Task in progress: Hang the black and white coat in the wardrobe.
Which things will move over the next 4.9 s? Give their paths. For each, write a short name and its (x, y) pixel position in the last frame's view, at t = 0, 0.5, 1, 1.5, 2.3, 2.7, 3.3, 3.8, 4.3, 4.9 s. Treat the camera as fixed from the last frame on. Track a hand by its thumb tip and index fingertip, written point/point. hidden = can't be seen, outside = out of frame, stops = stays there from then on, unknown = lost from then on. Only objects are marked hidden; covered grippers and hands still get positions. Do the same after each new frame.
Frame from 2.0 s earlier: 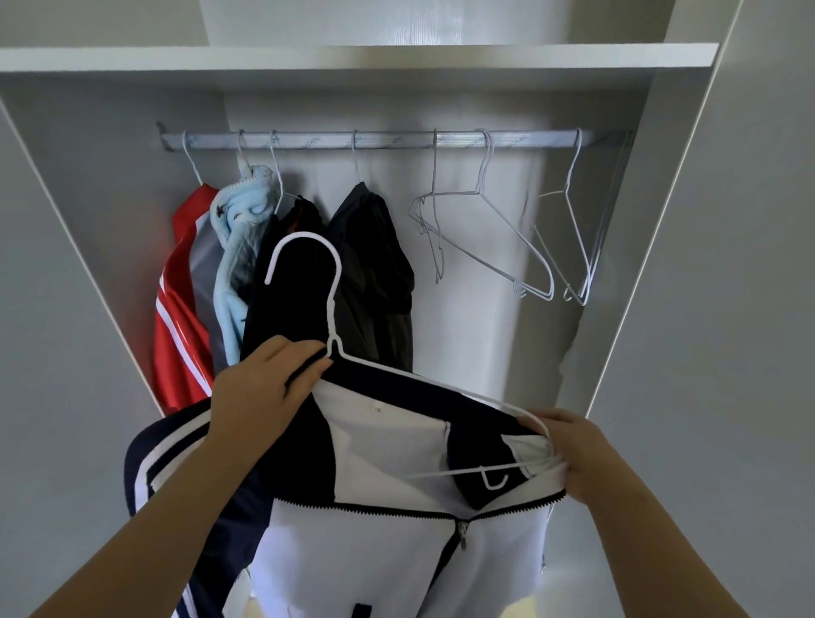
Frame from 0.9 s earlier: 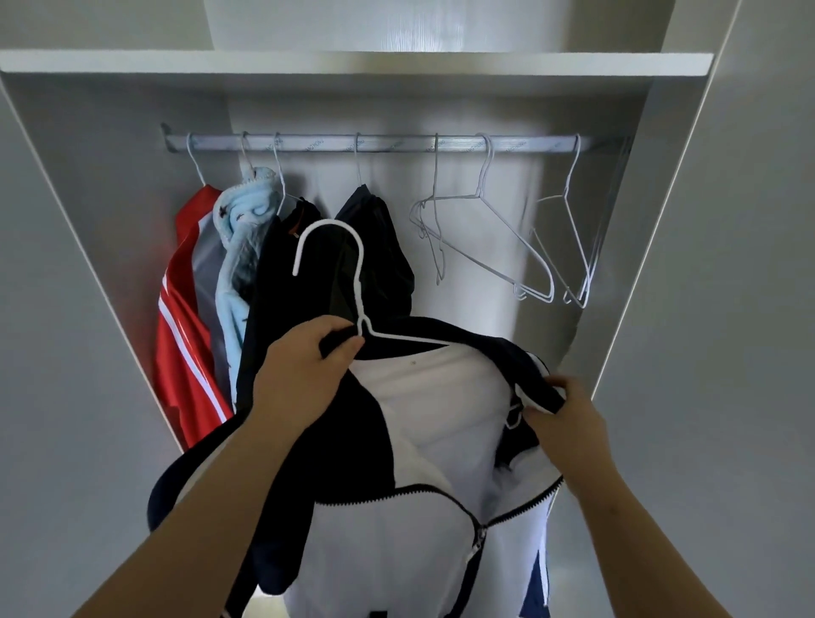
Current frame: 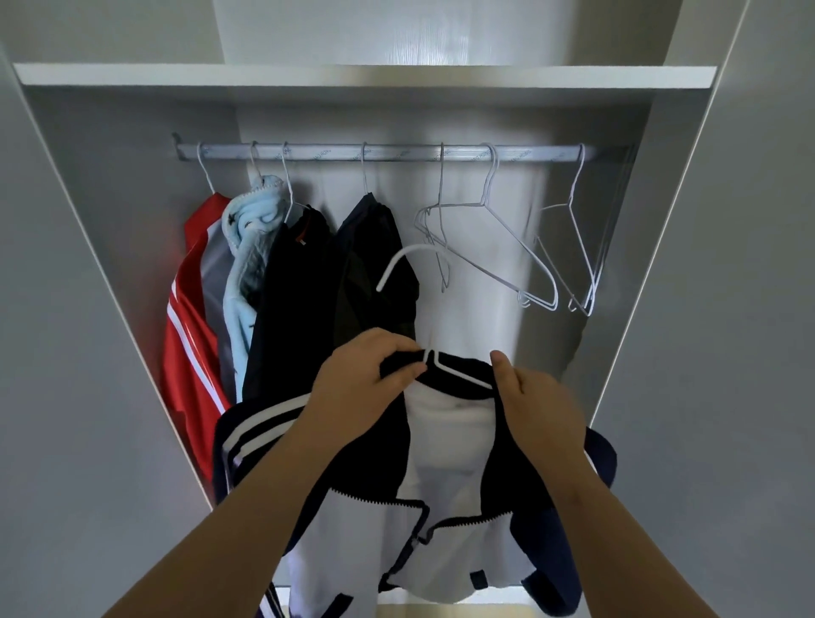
black and white zip coat: (414, 491) (439, 509) (447, 505) (443, 514) (502, 507) (494, 477) (443, 408) (428, 335) (436, 309) (415, 318)
white wire hanger: (430, 357) (438, 375) (459, 375) (495, 387) (546, 386) (485, 360) (421, 267) (389, 200) (392, 169) (382, 184)
dark grey-black jacket: (376, 280) (376, 280) (376, 280) (376, 280) (376, 280) (376, 280) (376, 280) (315, 206) (310, 191) (313, 209)
left hand: (426, 359)/(423, 343) (421, 413)/(415, 403) (399, 364)/(391, 388) (411, 387)/(390, 415) (433, 389)/(430, 384) (417, 365)/(416, 360) (367, 265)/(373, 264) (375, 232)/(378, 215) (342, 232)/(356, 213) (344, 235)/(358, 215)
right hand: (497, 348)/(515, 405) (513, 366)/(531, 410) (530, 387)/(537, 419) (527, 368)/(547, 408) (552, 395)/(544, 419) (492, 398)/(473, 396) (430, 303)/(419, 300) (403, 230)/(396, 224) (404, 196)/(397, 191) (391, 208)/(387, 205)

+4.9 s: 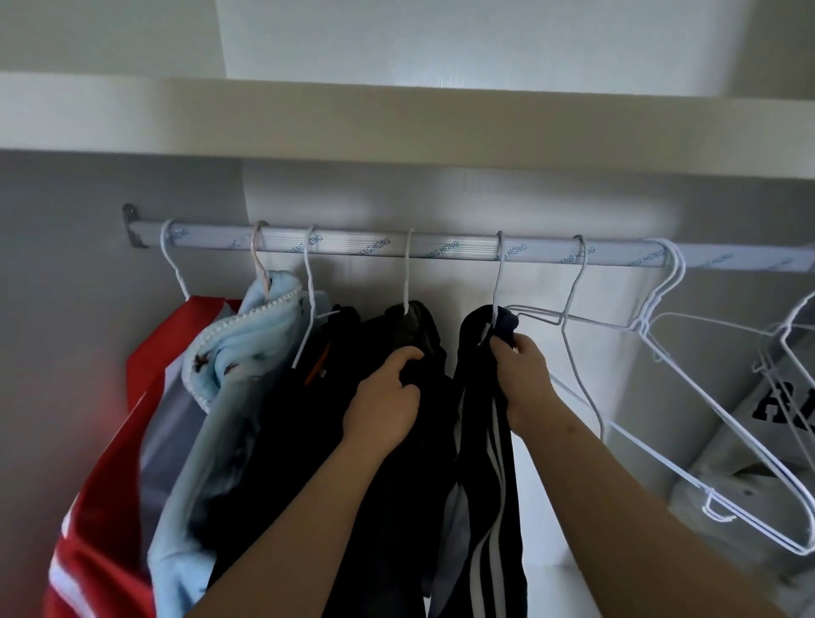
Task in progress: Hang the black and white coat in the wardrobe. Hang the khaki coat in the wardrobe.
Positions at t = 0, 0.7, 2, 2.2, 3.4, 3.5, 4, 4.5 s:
black and white zip coat: (484, 465) (467, 529) (467, 529) (467, 529) hidden hidden hidden hidden
white wire hanger: (494, 316) (569, 370) hidden hidden hidden hidden hidden hidden
dark grey-black jacket: (401, 471) outside hidden hidden hidden hidden hidden hidden
left hand: (407, 387)/(430, 349) outside unknown
right hand: (490, 340)/(483, 335) outside unknown

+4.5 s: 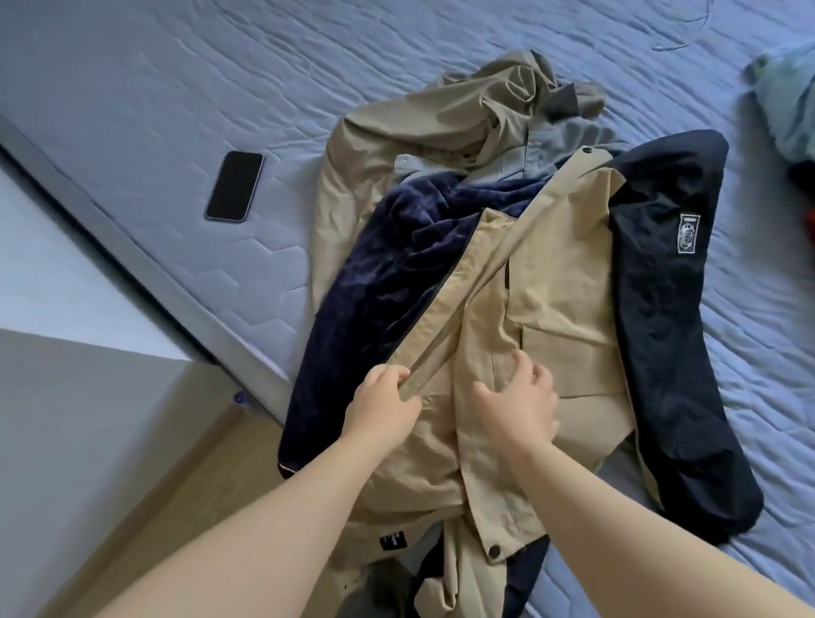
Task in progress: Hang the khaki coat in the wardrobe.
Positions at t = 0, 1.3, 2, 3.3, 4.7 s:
khaki coat with black sleeves: (535, 350) (547, 408) (499, 424) (503, 487) hidden
left hand: (419, 386)/(409, 361) (482, 395)/(439, 358) (400, 458)/(417, 429) (465, 452)/(432, 382) unknown
right hand: (483, 378)/(517, 347) (527, 453)/(553, 416) (476, 437)/(443, 404) (516, 398)/(502, 348) unknown

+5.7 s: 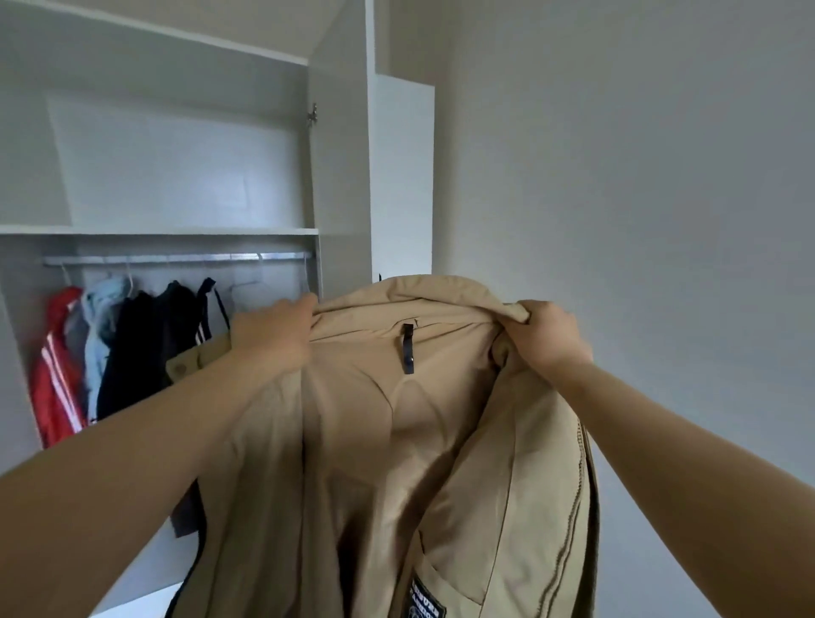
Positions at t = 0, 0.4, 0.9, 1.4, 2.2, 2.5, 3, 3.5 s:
khaki coat with black sleeves: (407, 452) (397, 446) (370, 447) (348, 430) (210, 396) (198, 370) (208, 318) (184, 318)
left hand: (295, 336)/(306, 318) (258, 358)/(268, 364) (333, 322)/(352, 300) (347, 291)/(353, 267) (165, 357)/(176, 349) (167, 311)/(171, 305) (173, 272)/(173, 267) (144, 277)/(147, 276)
right hand: (505, 305)/(502, 328) (473, 307)/(460, 342) (469, 403)/(463, 408) (380, 377)/(366, 379) (244, 313)/(254, 320) (238, 318)/(246, 322) (236, 305)/(233, 304) (231, 299)/(230, 297)

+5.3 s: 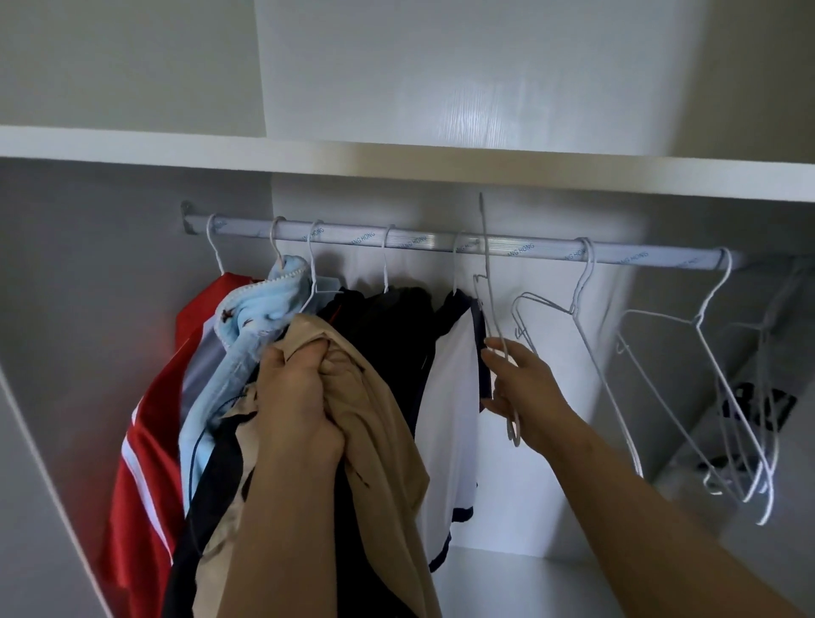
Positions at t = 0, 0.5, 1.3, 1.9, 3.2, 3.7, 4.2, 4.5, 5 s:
khaki coat with black sleeves: (350, 478) outside hidden hidden hidden hidden hidden hidden hidden
white wire hanger: (494, 325) (513, 434) outside outside outside outside hidden hidden hidden
right hand: (483, 351)/(477, 341) (496, 458)/(535, 490) outside outside unknown

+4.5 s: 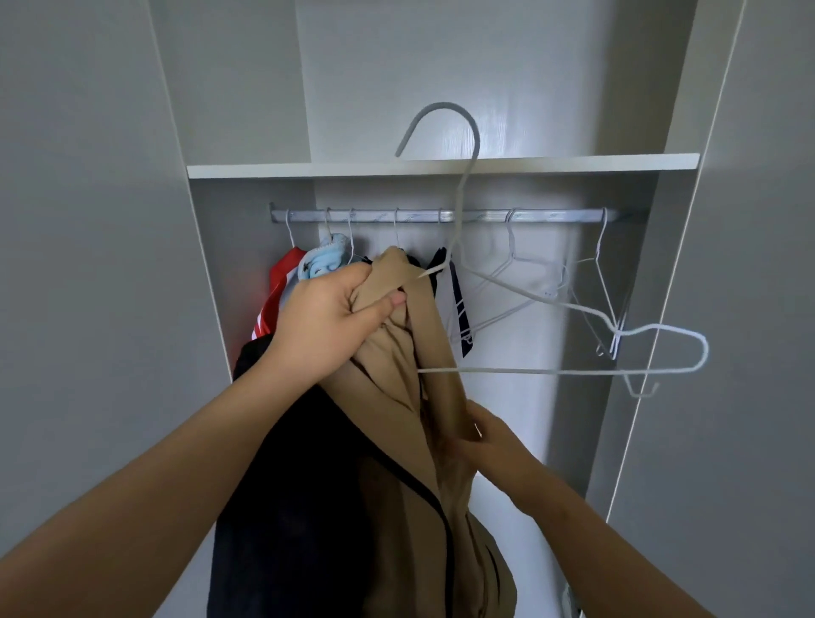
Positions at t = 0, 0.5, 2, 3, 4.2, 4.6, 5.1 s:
khaki coat with black sleeves: (369, 459) (331, 456) (379, 478) (415, 480) (444, 503) (436, 513) (475, 532)
white wire hanger: (455, 312) (400, 304) (382, 374) (428, 380) (457, 369) (490, 345) (545, 377)
left hand: (403, 294)/(357, 317) (340, 282)/(325, 291) (316, 353)/(307, 358) (384, 378)/(348, 376) (397, 378)/(388, 376) (414, 376)/(399, 400) (422, 381)/(422, 389)
right hand: (426, 439)/(432, 400) (451, 515)/(448, 502) (459, 318)/(457, 339) (461, 363)/(471, 383) (496, 390)/(498, 401) (439, 399)/(440, 370) (504, 398)/(494, 411)

